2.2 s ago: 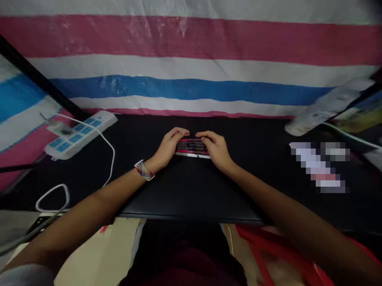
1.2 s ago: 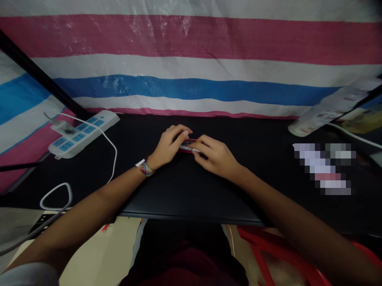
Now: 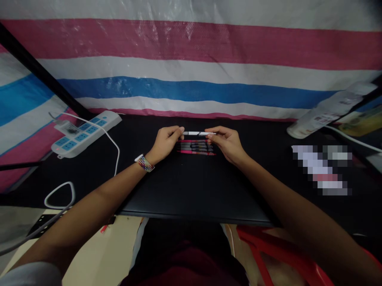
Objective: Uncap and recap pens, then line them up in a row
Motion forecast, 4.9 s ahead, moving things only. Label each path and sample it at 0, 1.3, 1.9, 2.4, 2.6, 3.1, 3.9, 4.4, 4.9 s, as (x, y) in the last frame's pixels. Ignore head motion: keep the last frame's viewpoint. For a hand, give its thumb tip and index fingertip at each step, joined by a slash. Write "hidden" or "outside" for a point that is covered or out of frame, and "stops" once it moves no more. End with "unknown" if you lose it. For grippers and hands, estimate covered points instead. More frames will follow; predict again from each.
white pen: (198, 133) (197, 130) (206, 126) (209, 124) (209, 125) (209, 124) (210, 125) (210, 125) (198, 131)
left hand: (186, 128)/(182, 140) (180, 122)/(178, 138) (179, 126)/(178, 123) (176, 120)/(176, 128) (175, 119)/(175, 129) (173, 118)/(174, 129) (174, 117)/(173, 128) (174, 118)/(173, 128) (184, 123)/(178, 141)
right hand: (206, 135)/(206, 131) (212, 130)/(210, 127) (219, 126)/(217, 124) (221, 127)/(220, 121) (221, 127)/(220, 123) (223, 126)/(221, 122) (224, 126)/(222, 122) (224, 126)/(222, 122) (209, 133)/(208, 129)

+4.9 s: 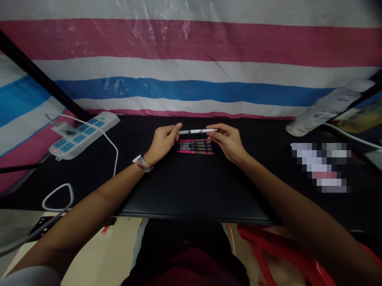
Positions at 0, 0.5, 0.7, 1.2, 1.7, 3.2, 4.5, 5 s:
left hand: (182, 123)/(177, 141) (185, 131)/(182, 122) (183, 127)/(183, 123) (187, 134)/(187, 133) (186, 132)/(185, 128) stops
right hand: (208, 133)/(207, 128) (210, 131)/(210, 127) (210, 131)/(210, 127) (211, 132)/(211, 128) (222, 121)/(208, 122) (217, 123)/(208, 123) stops

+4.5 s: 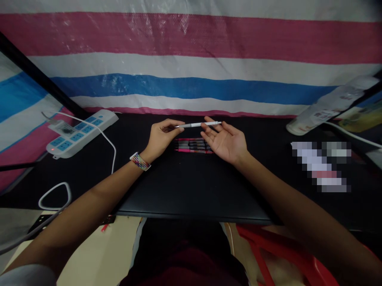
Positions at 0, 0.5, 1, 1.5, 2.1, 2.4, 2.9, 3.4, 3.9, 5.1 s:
white pen: (199, 125) (198, 125) (199, 126) (196, 126) (194, 131) (192, 135) (192, 137) (194, 137) (194, 142) (192, 142)
left hand: (185, 130)/(184, 124) (186, 130)/(185, 124) (186, 130)/(185, 124) (185, 129)/(184, 124) (182, 130)/(184, 128) (180, 135)/(183, 133) (178, 131)/(181, 129) (186, 127)/(190, 129) (188, 134)/(191, 138) (188, 131)/(191, 132)
right hand: (219, 122)/(207, 119) (218, 123)/(208, 120) (220, 124)/(207, 121) (214, 122)/(207, 123) (207, 131)/(204, 130) (207, 137)/(199, 138) (206, 137)/(199, 137) (204, 134)/(198, 129) (203, 140)/(197, 137) (196, 149)/(190, 149)

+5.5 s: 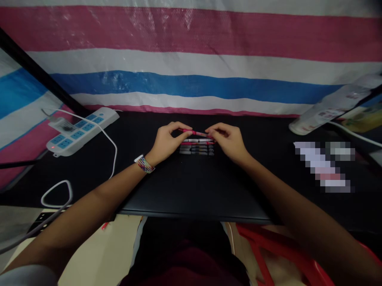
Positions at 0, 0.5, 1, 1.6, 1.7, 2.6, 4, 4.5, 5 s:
pink pen with clear barrel: (196, 133) (196, 129) (196, 126) (199, 127) (198, 126) (202, 122) (203, 120) (203, 120) (197, 126)
left hand: (193, 132)/(192, 130) (188, 129)/(186, 130) (190, 127)/(186, 126) (189, 126)/(184, 130) (189, 125)/(185, 126) (180, 121)/(178, 122) (173, 112)/(174, 126) (175, 112)/(174, 129) (187, 123)/(180, 131)
right hand: (209, 131)/(205, 133) (208, 130)/(208, 127) (211, 127)/(211, 124) (213, 125)/(213, 123) (213, 125)/(213, 123) (220, 121)/(220, 118) (226, 121)/(226, 119) (223, 121)/(223, 120) (211, 126)/(213, 126)

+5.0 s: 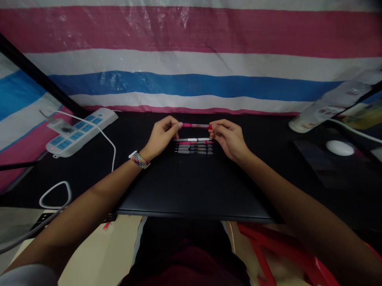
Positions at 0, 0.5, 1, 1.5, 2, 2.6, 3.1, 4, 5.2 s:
pink pen with clear barrel: (196, 126) (195, 127) (195, 127) (197, 127) (197, 125) (198, 124) (198, 124) (196, 136) (195, 136)
left hand: (185, 122)/(179, 131) (183, 123)/(185, 121) (185, 129)/(184, 118) (186, 128)/(186, 128) (188, 129)/(186, 125) (190, 129)/(186, 126) (188, 130)/(185, 127) (184, 134)/(188, 133) (187, 127)/(191, 130)
right hand: (210, 125)/(211, 125) (210, 125)/(210, 125) (208, 126)/(210, 125) (210, 125)/(211, 125) (217, 118)/(205, 118) (218, 118)/(206, 118) (218, 117)/(205, 118) (267, 134)/(275, 121) (206, 129)/(201, 125)

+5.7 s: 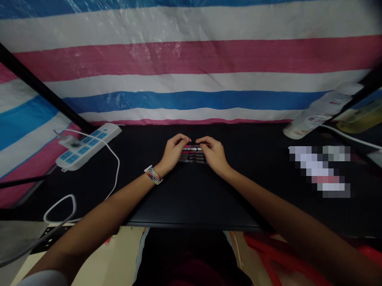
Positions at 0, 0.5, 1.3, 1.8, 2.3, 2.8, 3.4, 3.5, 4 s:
pink pen with clear barrel: (192, 145) (188, 140) (191, 147) (191, 154) (189, 151) stops
bunch of grey and pink pens: (192, 157) (188, 150) (191, 157) (191, 164) stops
left hand: (188, 139)/(190, 142) (182, 133)/(185, 136) (188, 141)/(189, 146) (187, 147)/(189, 154) (183, 145)/(185, 151) stops
right hand: (201, 144)/(195, 143) (197, 136)/(191, 136) (199, 146)/(193, 145) (200, 153)/(193, 153) (198, 151)/(192, 149) (199, 151)/(192, 149) (199, 150)/(193, 149) (199, 151)/(192, 150) (198, 154)/(191, 154)

